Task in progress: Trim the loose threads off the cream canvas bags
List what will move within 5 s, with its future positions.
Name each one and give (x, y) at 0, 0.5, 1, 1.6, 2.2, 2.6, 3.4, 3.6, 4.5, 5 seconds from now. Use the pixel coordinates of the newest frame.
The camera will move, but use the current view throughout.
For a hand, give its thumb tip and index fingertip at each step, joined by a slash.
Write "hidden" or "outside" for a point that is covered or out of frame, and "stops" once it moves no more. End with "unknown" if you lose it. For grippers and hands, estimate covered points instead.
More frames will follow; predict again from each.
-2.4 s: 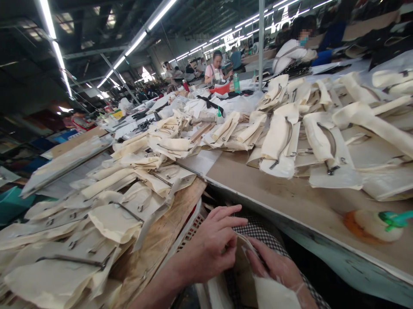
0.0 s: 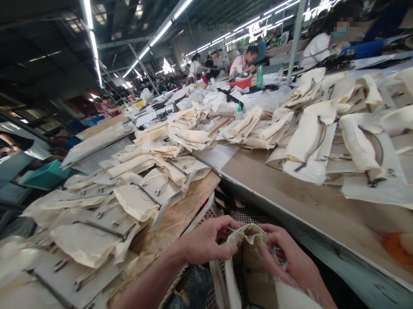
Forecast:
cream canvas bag: (249, 275) (245, 284) (242, 280) (247, 273) (250, 271) (258, 288) (261, 299) (263, 300) (267, 303) (269, 299)
left hand: (234, 253)/(247, 235) (234, 268)/(245, 242) (232, 265)/(244, 241) (235, 242)/(242, 232) (235, 230)/(235, 235) (246, 235)/(248, 235) (267, 260)/(274, 262) (271, 255)/(272, 258) (272, 258)/(277, 270) (282, 260)/(289, 260)
right hand: (264, 247)/(264, 253) (250, 253)/(251, 246) (249, 240)/(243, 244) (245, 233)/(239, 239) (261, 244)/(258, 230) outside (281, 295)/(271, 272) (283, 295)/(271, 272) (288, 289)/(275, 266) (285, 289)/(277, 263)

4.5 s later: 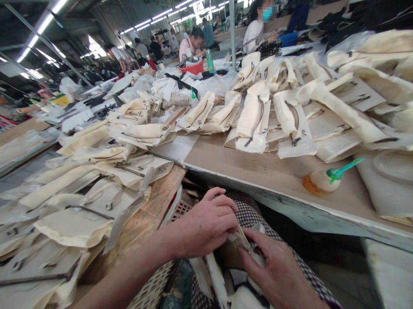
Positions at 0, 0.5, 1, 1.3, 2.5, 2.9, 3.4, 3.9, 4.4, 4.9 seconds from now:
cream canvas bag: (228, 268) (229, 264) (229, 264) (229, 264) (225, 248) (224, 248) (225, 248) (223, 247) (221, 242) (221, 237)
left hand: (229, 228)/(233, 237) (236, 226)/(241, 225) (237, 222)/(239, 223) (237, 221)/(239, 223) (230, 209)/(234, 212) (232, 208)/(230, 214) (232, 206)/(230, 213) (227, 209)/(227, 212) (224, 211)/(227, 204) (216, 206)/(220, 203)
right hand: (245, 248)/(234, 234) (243, 249)/(235, 231) (243, 245)/(233, 232) (244, 243)/(232, 232) (237, 231)/(229, 218) (238, 230)/(228, 218) (237, 225)/(225, 223) (229, 225)/(226, 225) (229, 213)/(224, 226) (230, 217)/(221, 205)

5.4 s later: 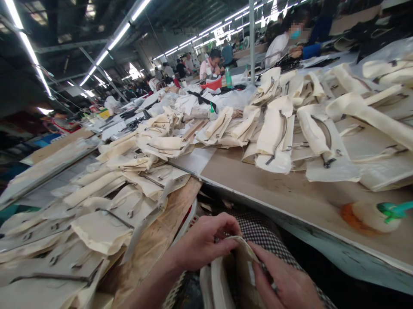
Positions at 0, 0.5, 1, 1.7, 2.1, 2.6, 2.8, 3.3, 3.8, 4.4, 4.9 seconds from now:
cream canvas bag: (235, 278) (222, 267) (218, 264) (223, 274) (226, 272) (225, 266) (223, 265) (227, 265) (224, 274) (228, 283) (229, 291)
left hand: (236, 242)/(240, 237) (222, 236)/(221, 229) (213, 231)/(217, 232) (224, 237)/(228, 238) (225, 235)/(230, 235) (228, 235)/(230, 231) (226, 234)/(228, 231) (220, 235)/(223, 229) (214, 241)/(217, 241) (208, 245)/(216, 251) (206, 254)/(216, 255)
right hand: (258, 265)/(245, 245) (237, 246)/(231, 233) (235, 247)/(226, 236) (237, 253)/(224, 237) (237, 250)/(226, 237) (233, 240)/(228, 235) (233, 237)/(226, 234) (233, 233)/(227, 234) (221, 234)/(215, 240) (226, 234)/(217, 236) (227, 240)/(219, 238)

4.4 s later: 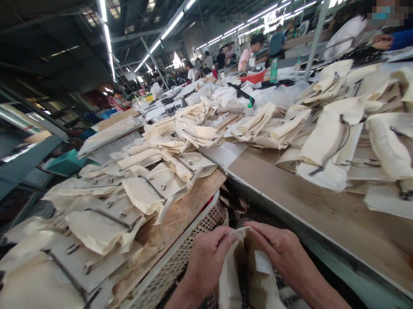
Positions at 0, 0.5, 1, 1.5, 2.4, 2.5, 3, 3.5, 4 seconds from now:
cream canvas bag: (248, 275) (249, 283) (256, 284) (274, 307) outside (268, 303) (265, 288) outside outside
left hand: (233, 234)/(239, 242) (230, 241)/(238, 246) (243, 237)/(247, 227) (256, 226)/(257, 232) (274, 243)/(279, 244) (267, 244)/(275, 241) (248, 245)/(254, 242) (269, 268)/(277, 255) (253, 248)/(260, 246)
right hand: (252, 231)/(241, 229) (252, 236)/(243, 232) (262, 269)/(255, 242) (287, 259)/(268, 256) (296, 306)/(308, 308) (287, 290)/(295, 304) (274, 265)/(294, 303) outside (291, 292)/outside

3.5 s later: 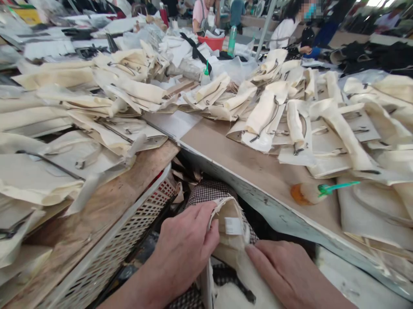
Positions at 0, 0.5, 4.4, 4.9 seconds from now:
cream canvas bag: (232, 262) (218, 256) (208, 263) (220, 236)
left hand: (213, 222)/(221, 210) (201, 210)/(207, 208) unknown
right hand: (246, 248)/(259, 276) (229, 233)/(242, 258) (234, 274)/(237, 261) (238, 207)/(237, 198)

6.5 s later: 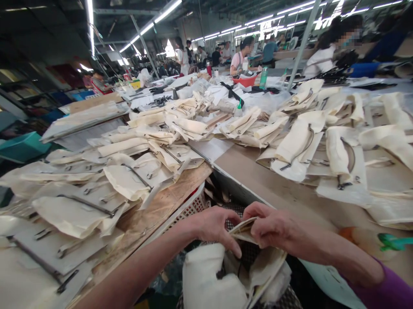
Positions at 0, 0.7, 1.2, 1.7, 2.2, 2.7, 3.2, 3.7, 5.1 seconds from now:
cream canvas bag: (235, 270) (241, 267) (239, 264) (241, 255) (242, 253) (244, 249) (246, 242) (246, 233) (245, 228)
left hand: (241, 262)/(244, 232) (222, 244)/(227, 244) (225, 236)/(228, 236) (232, 230)/(233, 231) (232, 224)/(232, 237) (240, 216)/(237, 227) (246, 207)/(245, 218) (252, 205)/(252, 209) (240, 197)/(243, 202)
right hand: (262, 239)/(269, 251) (255, 221)/(254, 232) (257, 229)/(263, 242) (258, 213)/(257, 223) (257, 207)/(257, 215) (260, 205)/(261, 213) (263, 205)/(262, 211) (264, 204)/(263, 209) (252, 213)/(244, 197)

